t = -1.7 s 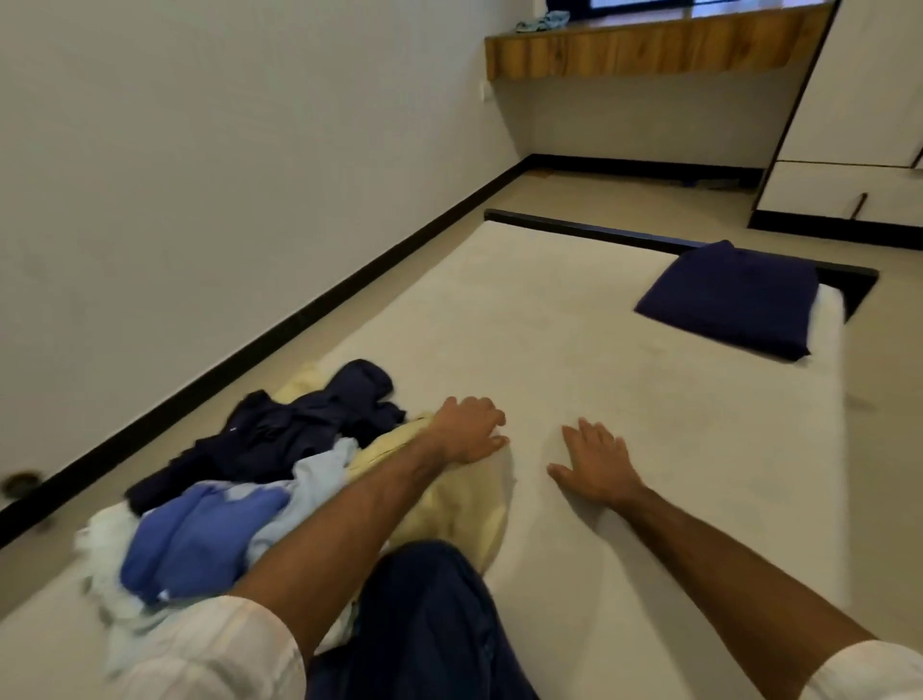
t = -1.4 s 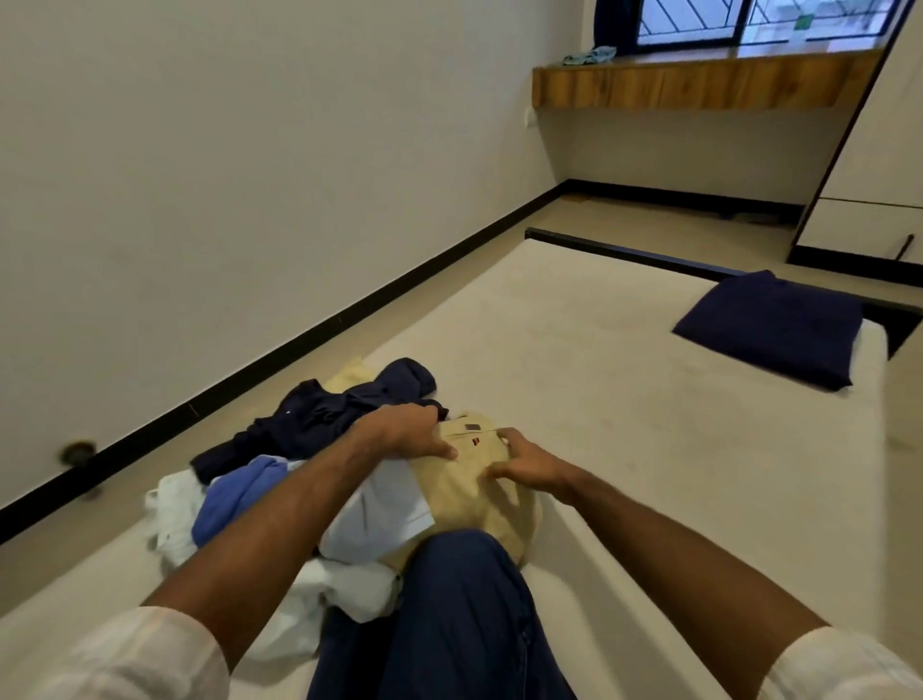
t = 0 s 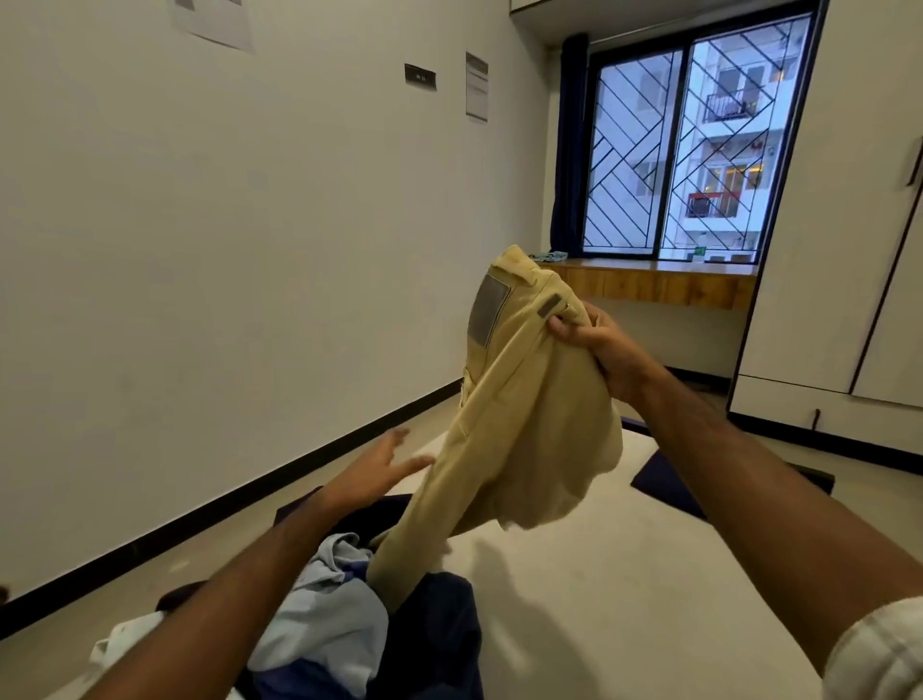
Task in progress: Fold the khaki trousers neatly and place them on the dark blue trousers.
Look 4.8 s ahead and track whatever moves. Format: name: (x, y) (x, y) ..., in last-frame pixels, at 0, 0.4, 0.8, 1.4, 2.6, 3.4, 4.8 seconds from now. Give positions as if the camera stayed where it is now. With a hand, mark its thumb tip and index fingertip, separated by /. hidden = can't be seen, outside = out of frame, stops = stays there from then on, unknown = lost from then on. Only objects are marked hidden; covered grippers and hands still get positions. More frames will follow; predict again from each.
khaki trousers: (522, 411) (556, 447) (521, 500) (562, 291) (611, 626) (617, 605) (592, 514)
left hand: (433, 458)/(412, 436) (483, 447)/(481, 435) (457, 333)/(451, 332) (495, 67)/(504, 64) (569, 604)/(575, 563) (609, 561)/(615, 536) (567, 403)/(584, 405)
right hand: (541, 326)/(536, 311) (593, 339)/(575, 315) (609, 443)/(594, 432) (745, 226)/(740, 220) (666, 511)/(637, 503) (708, 508)/(687, 494) (636, 380)/(621, 374)

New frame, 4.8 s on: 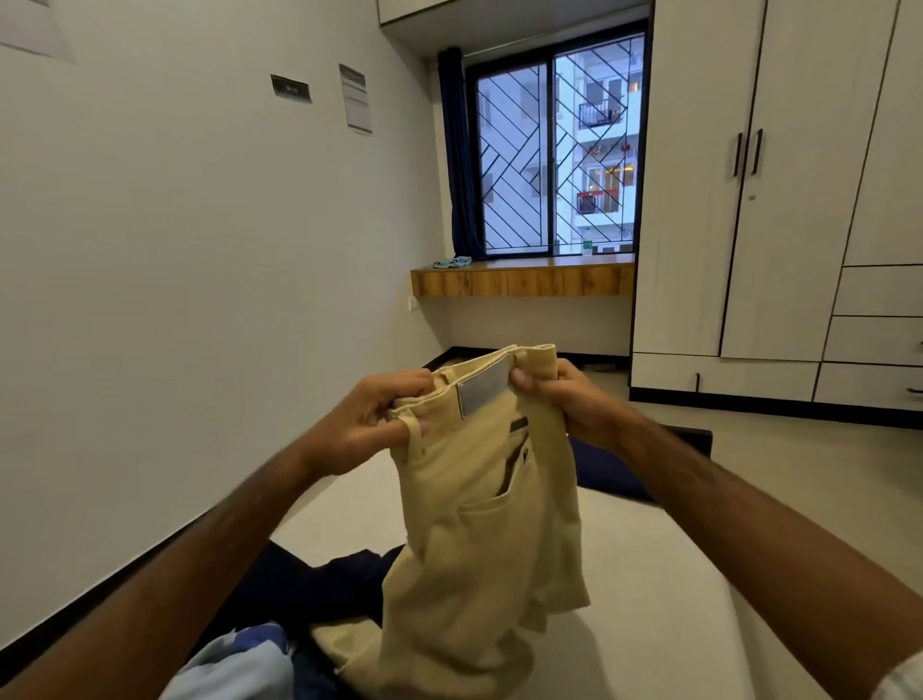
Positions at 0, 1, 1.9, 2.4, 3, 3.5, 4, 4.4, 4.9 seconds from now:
khaki trousers: (476, 527) (440, 296) (491, 95) (531, 188) (496, 249) (472, 170) (452, 255) (474, 474) (482, 461)
left hand: (433, 419)/(449, 418) (435, 50)/(406, 51) outside (431, 83)/(454, 106) (335, 129)/(332, 115) outside outside (443, 380)/(448, 370) (447, 357)/(431, 330)
right hand: (511, 380)/(499, 376) (559, 91)/(533, 128) outside outside outside outside outside (525, 381)/(523, 363) (520, 349)/(547, 338)

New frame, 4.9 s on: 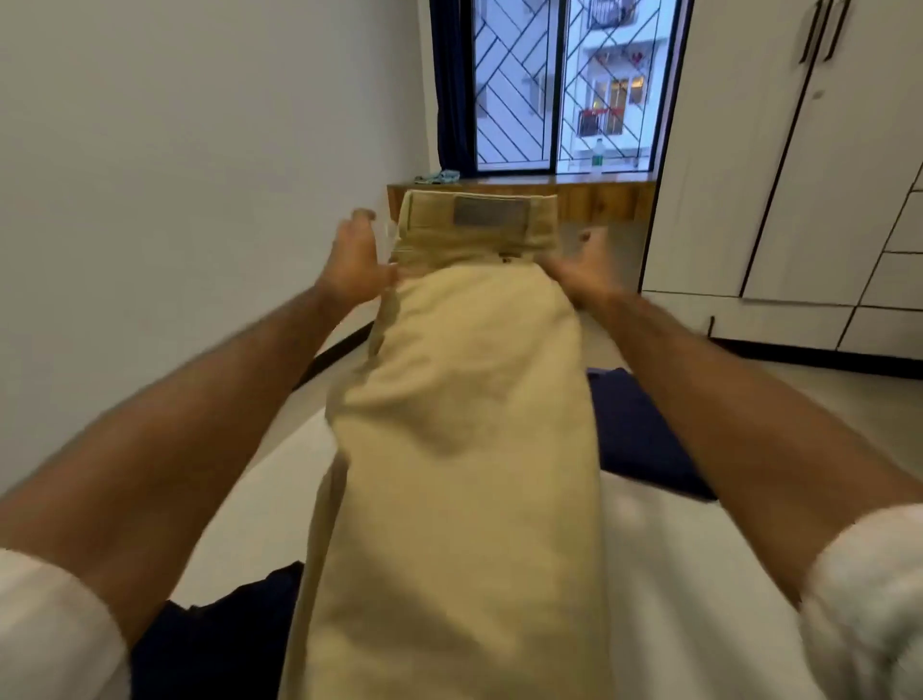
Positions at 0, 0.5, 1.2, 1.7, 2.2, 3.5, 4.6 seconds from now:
khaki trousers: (461, 455) (457, 555) (451, 607) (457, 628) (469, 643) (442, 698) outside
left hand: (410, 293)/(386, 248) (424, 558)/(369, 532) (381, 695)/(358, 684) outside/(367, 673) outside outside outside
right hand: (528, 283)/(568, 267) (495, 578)/(507, 582) outside (557, 698)/(555, 657) (577, 615)/(569, 568) outside outside

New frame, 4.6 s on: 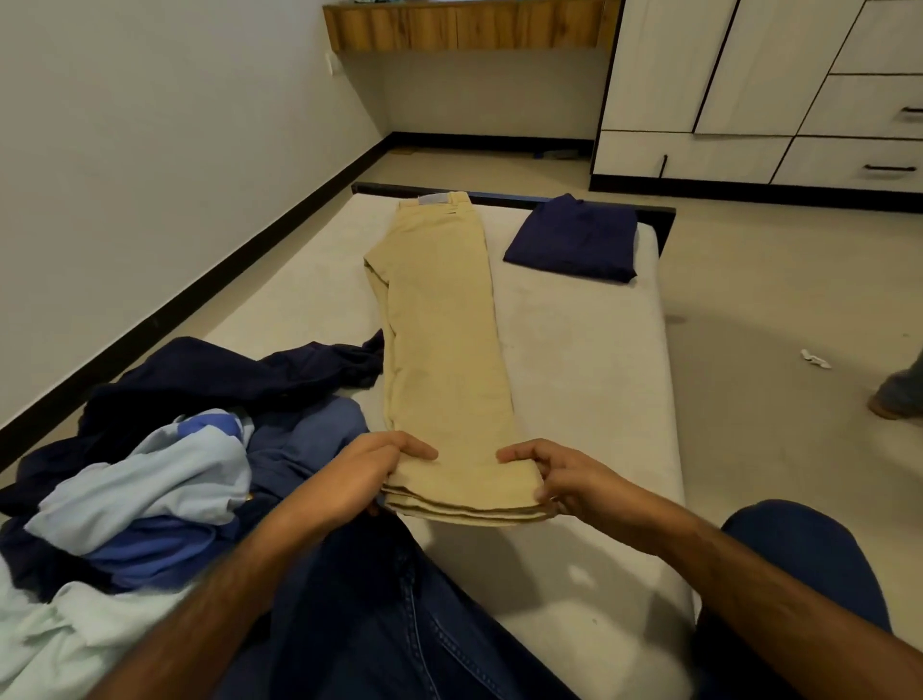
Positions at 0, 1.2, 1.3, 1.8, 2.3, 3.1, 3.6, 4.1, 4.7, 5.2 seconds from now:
khaki trousers: (444, 354) (436, 315) (435, 310) (435, 297) (444, 300) (468, 354) (467, 332) (459, 317) (469, 339) (489, 377)
left hand: (394, 452)/(440, 458) (406, 361)/(395, 350) (402, 352)/(391, 337) (415, 414)/(433, 366) (426, 434)/(457, 386) (458, 490)/(494, 489) (433, 300)/(433, 278) (454, 421)/(455, 365) (443, 433)/(467, 397) (449, 390)/(448, 383)
right hand: (540, 495)/(503, 461) (474, 339)/(480, 343) (474, 328)/(482, 332) (468, 419)/(452, 378) (511, 413)/(475, 382) (574, 473)/(522, 480) (496, 297)/(487, 288) (484, 418)/(471, 366) (525, 420)/(490, 390) (563, 380)/(533, 374)

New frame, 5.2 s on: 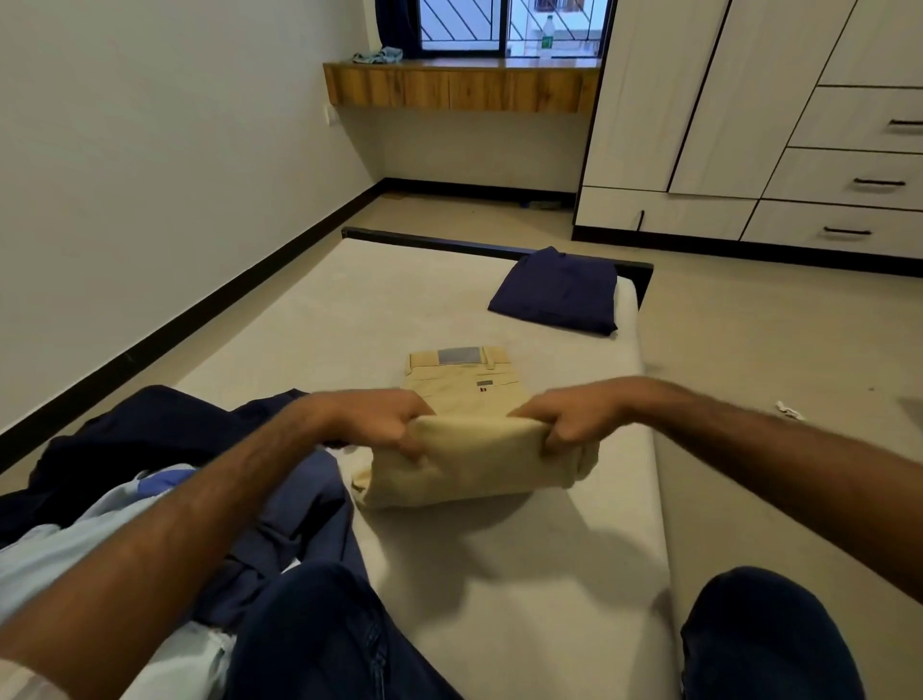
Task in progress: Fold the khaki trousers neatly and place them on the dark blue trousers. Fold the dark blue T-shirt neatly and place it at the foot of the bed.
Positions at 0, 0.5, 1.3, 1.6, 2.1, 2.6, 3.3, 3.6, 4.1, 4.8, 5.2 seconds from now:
khaki trousers: (469, 440) (442, 394) (472, 361) (508, 355) (473, 421) (490, 384) (563, 258) (566, 277) stops
dark blue T-shirt: (144, 440) (144, 440) (144, 440) (144, 440) (144, 440) (144, 440) (144, 440) (144, 440) (144, 440) (183, 446) (260, 382)
left hand: (428, 453)/(427, 444) (425, 400)/(388, 397) (465, 338)/(480, 345) (492, 333)/(507, 335) (427, 435)/(383, 413) (459, 383)/(426, 369) (529, 325)/(520, 295) (526, 333)/(517, 307) (430, 411)/(427, 391) (211, 419)/(223, 423) (247, 276)/(233, 263)
right hand: (544, 444)/(514, 436) (456, 384)/(474, 356) (446, 331)/(473, 345) (552, 354)/(545, 352) (514, 409)/(521, 431) (512, 381)/(535, 365) (555, 307)/(571, 287) (555, 314)/(573, 290) (456, 414)/(468, 385) (303, 475)/(298, 428) (324, 288)/(307, 289)

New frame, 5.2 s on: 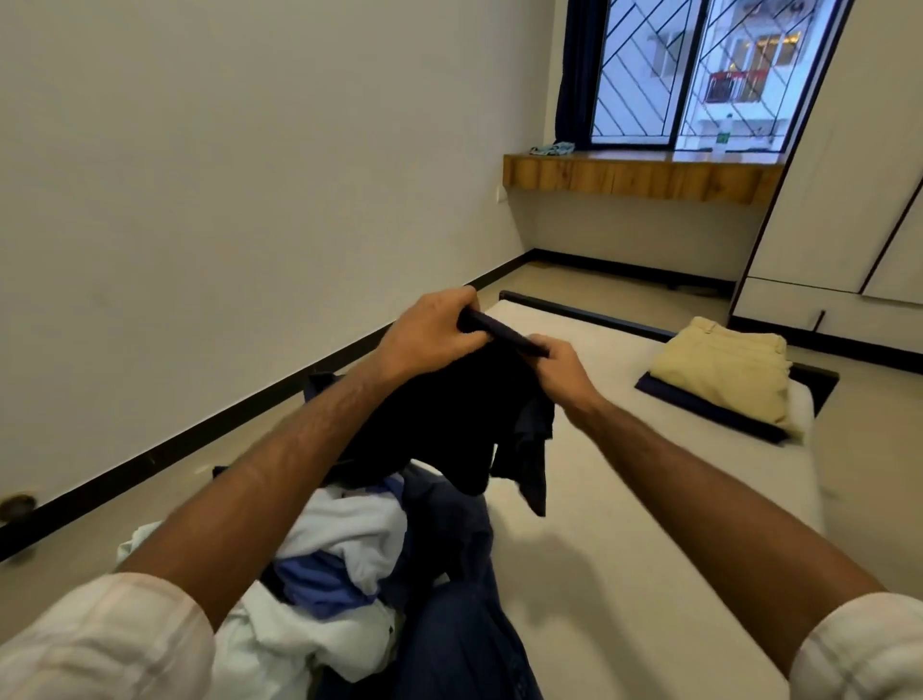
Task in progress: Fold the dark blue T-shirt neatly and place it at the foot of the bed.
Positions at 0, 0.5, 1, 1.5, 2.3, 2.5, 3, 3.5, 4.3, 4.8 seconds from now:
dark blue T-shirt: (454, 411) (514, 307) (503, 294) (551, 352) (564, 337) (569, 328) (548, 378) (635, 364) (532, 392) (527, 404)
left hand: (482, 331)/(476, 320) (406, 248)/(414, 237) (385, 169)/(409, 151) (423, 228)/(421, 216) (404, 171)/(439, 163) (405, 160)/(439, 145) (384, 224)/(404, 211) (434, 123)/(473, 105) (472, 317)/(458, 282) (482, 438)/(488, 418)
right hand: (525, 347)/(512, 346) (690, 210)/(657, 192) (789, 137)/(771, 83) (901, 127)/(875, 139) (848, 156)/(835, 172) (837, 152)/(812, 165) (778, 225)/(766, 250) (913, 87)/(860, 135) (654, 300)/(651, 264) (596, 458)/(619, 445)

